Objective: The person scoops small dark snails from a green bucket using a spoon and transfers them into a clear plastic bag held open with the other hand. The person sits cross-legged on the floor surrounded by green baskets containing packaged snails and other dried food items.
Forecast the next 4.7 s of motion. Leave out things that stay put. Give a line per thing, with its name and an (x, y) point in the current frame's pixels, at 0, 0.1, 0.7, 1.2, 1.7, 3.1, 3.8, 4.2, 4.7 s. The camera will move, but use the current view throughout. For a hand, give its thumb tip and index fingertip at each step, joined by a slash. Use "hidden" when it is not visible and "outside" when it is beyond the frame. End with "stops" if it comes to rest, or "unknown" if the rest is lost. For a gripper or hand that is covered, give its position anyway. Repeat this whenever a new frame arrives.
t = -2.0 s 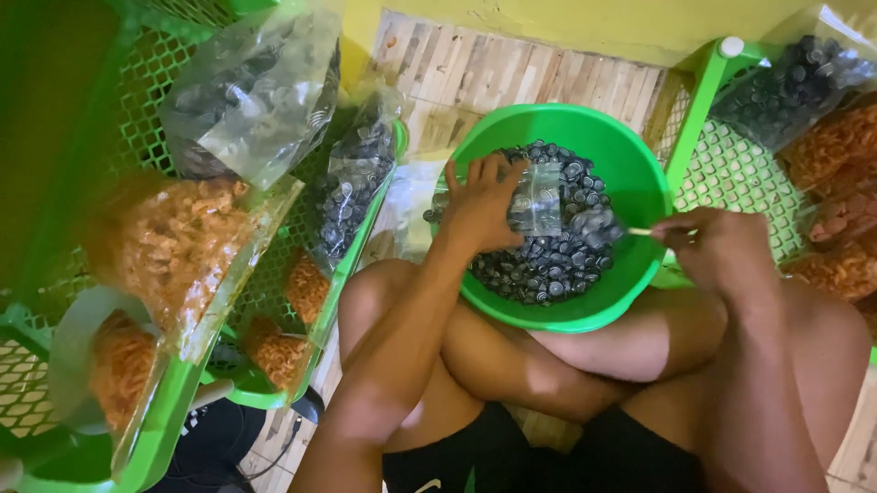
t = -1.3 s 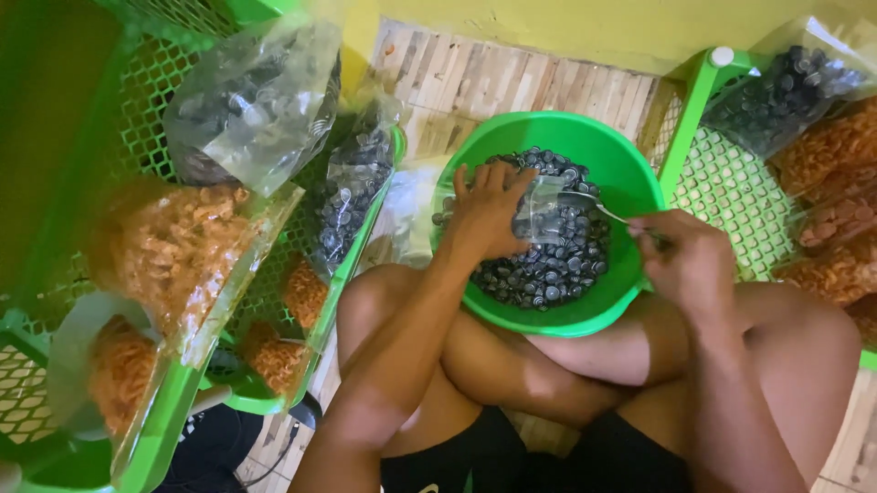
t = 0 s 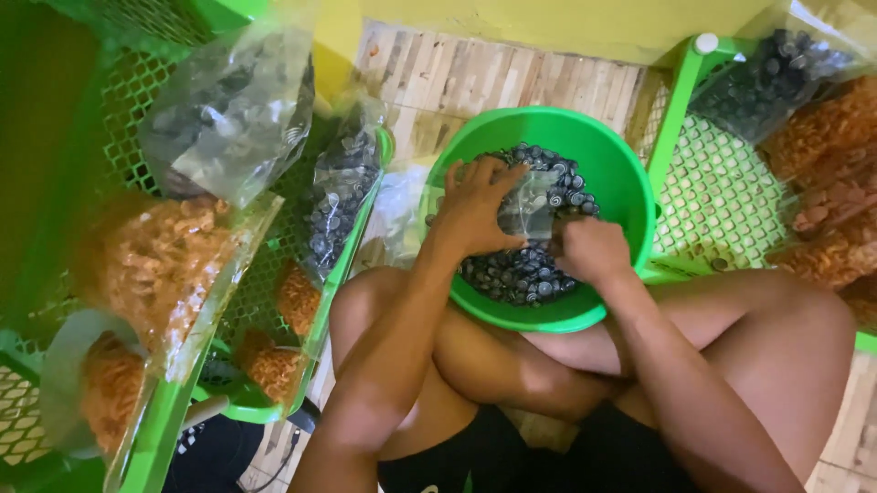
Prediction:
metal spoon: (562, 230) (560, 229) (614, 226) (551, 229) (614, 208) (564, 225) (565, 206) (553, 210) (622, 191)
small clear plastic bag: (504, 205) (504, 203) (498, 203) (512, 219) (502, 203) (500, 194) (502, 190) stops
left hand: (522, 242)/(524, 168) (522, 240)/(523, 167) (519, 242)/(515, 162) (527, 251)/(538, 175) (522, 240)/(519, 162) (521, 228)/(516, 154) (519, 226)/(517, 152) (516, 226)/(513, 152) (521, 227)/(517, 145)
right hand: (559, 254)/(567, 245) (552, 248)/(557, 240) (633, 233)/(642, 228) (587, 250)/(550, 227) (646, 224)/(640, 216) (574, 236)/(580, 237) (572, 212)/(570, 207) (565, 214)/(555, 211) (647, 203)/(645, 202)

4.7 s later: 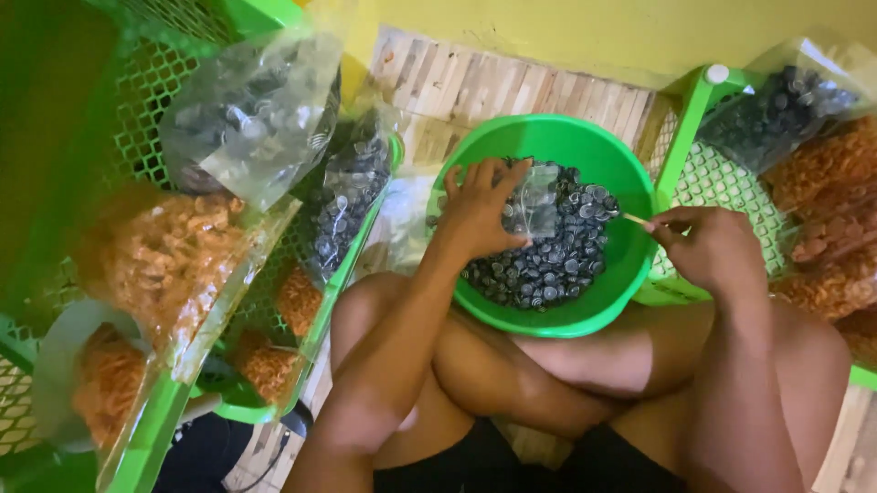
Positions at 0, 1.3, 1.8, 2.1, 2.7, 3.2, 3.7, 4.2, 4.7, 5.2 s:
metal spoon: (628, 216) (595, 225) (593, 242) (576, 239) (549, 253) (571, 243) (568, 245) (632, 221) (609, 248) (583, 249)
small clear plastic bag: (507, 204) (516, 217) (518, 216) (521, 213) (515, 211) (504, 209) (526, 231) (513, 218) stops
left hand: (527, 246)/(528, 165) (535, 250)/(547, 174) (532, 254)/(542, 176) (534, 252)/(541, 174) (534, 249)/(539, 169) (526, 244)/(530, 161) (541, 272)/(559, 193) (532, 258)/(538, 177) stops
right hand: (653, 230)/(650, 229) (616, 239)/(606, 236) (619, 243)/(615, 255) (593, 248)/(593, 253) (558, 267)/(564, 259) (593, 248)/(584, 241) (599, 254)/(576, 246) (671, 242)/(654, 230) (634, 250)/(630, 259) (604, 258)/(603, 268)

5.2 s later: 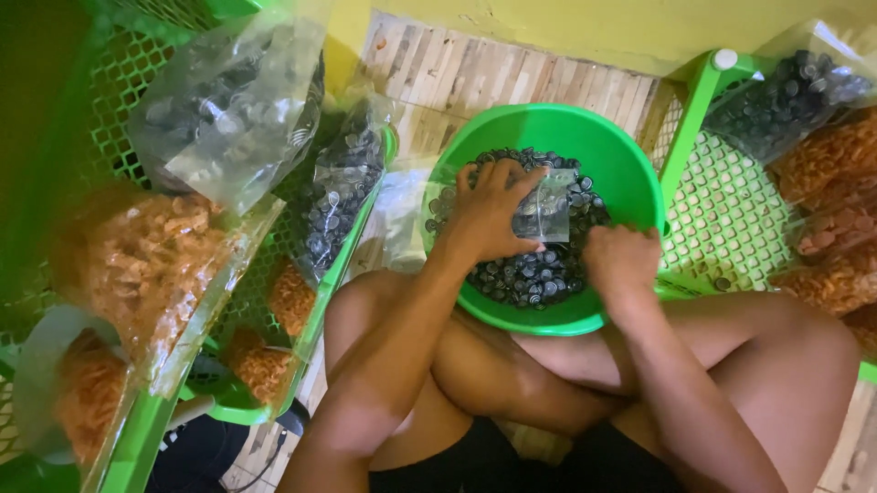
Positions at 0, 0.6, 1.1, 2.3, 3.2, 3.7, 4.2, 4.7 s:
metal spoon: (582, 240) (563, 250) (609, 247) (602, 228) (569, 252) (559, 252) (632, 230) (570, 217)
right hand: (605, 249)/(603, 258) (552, 270)/(546, 265) (638, 246)/(628, 246) (625, 229)/(613, 233) (580, 264)/(581, 263) (577, 267)/(566, 250) (662, 235)/(659, 232) (593, 223)/(583, 216)

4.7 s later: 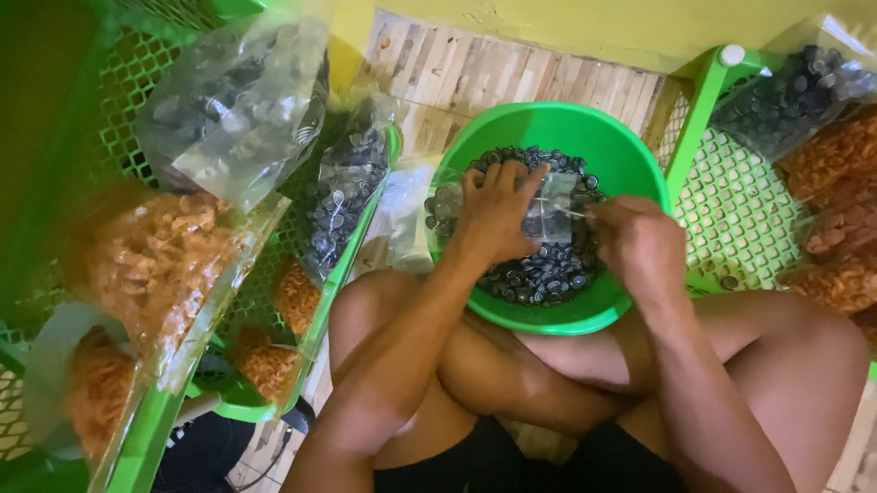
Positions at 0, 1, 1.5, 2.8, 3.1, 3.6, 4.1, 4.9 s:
metal spoon: (575, 214) (582, 231) (555, 242) (615, 205) (616, 214) (589, 234) (568, 248) (607, 236)
right hand: (598, 220)/(588, 212) (592, 250)/(587, 243) (555, 251)/(557, 247) (654, 224)/(643, 215) (651, 231)/(638, 222) (608, 244)/(606, 255) (581, 262)/(573, 251) (638, 240)/(625, 236)

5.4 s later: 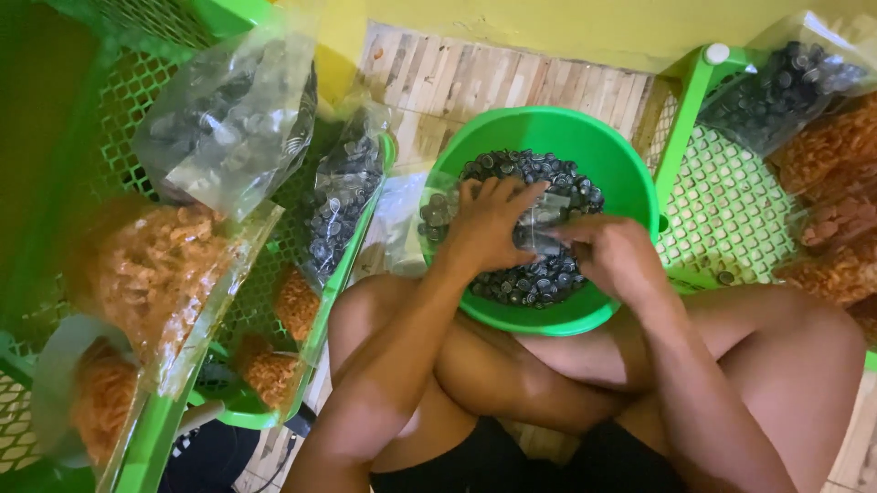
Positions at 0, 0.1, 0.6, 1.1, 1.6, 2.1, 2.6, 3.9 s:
metal spoon: (551, 236) (552, 226) (614, 185) (557, 198) (562, 188) (568, 194) (561, 210) (613, 226)
small clear plastic bag: (513, 222) (510, 221) (501, 213) (487, 223) (504, 207) (511, 221) (506, 241) (536, 276)
left hand: (531, 257)/(545, 183) (528, 254)/(541, 183) (531, 253)/(527, 169) (481, 297)/(450, 229) (545, 432)/(527, 368) (566, 361)/(544, 327) (565, 464)/(525, 448) (467, 351)/(424, 319)
right hand: (574, 242)/(553, 234) (581, 243)/(561, 232) (625, 222)/(618, 219) (546, 235)/(548, 239) (557, 224)/(563, 232) (570, 234)/(569, 231) (565, 259)/(566, 253) (602, 276)/(602, 294)

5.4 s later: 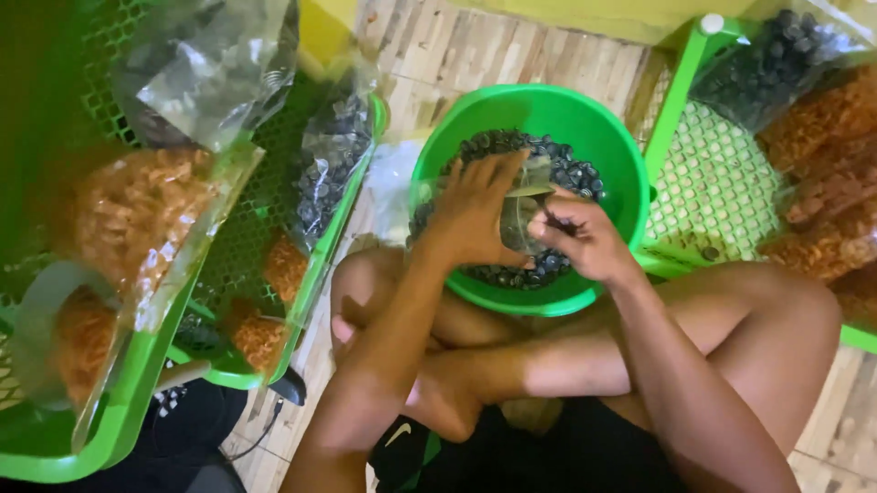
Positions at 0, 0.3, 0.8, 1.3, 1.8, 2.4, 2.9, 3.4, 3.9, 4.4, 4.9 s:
metal spoon: (545, 210) (566, 211) (604, 191) (615, 194) (595, 214) (581, 207) (567, 212) (579, 209) (597, 207) (605, 217) (594, 206)
small clear plastic bag: (499, 212) (490, 217) (472, 214) (473, 218) (473, 210) (472, 211) (469, 211) (479, 210) (482, 207) (478, 205) (489, 202)
left hand: (523, 262)/(523, 149) (512, 265)/(514, 159) (502, 244)/(500, 177) (494, 254)/(494, 174) (496, 242)/(495, 174) (489, 251)/(490, 166) (490, 251)/(490, 178) (506, 249)/(496, 173) (503, 237)/(498, 170) (501, 239)/(499, 172) (515, 238)/(509, 169)
right hand: (532, 227)/(538, 234) (542, 211)/(539, 216) (645, 206)/(625, 199) (656, 192)/(651, 197) (621, 224)/(623, 226) (601, 224)/(599, 234) (569, 229)/(565, 222) (615, 221)/(597, 217) (645, 209)/(637, 205) (628, 223)/(629, 229) (624, 201)/(626, 212)

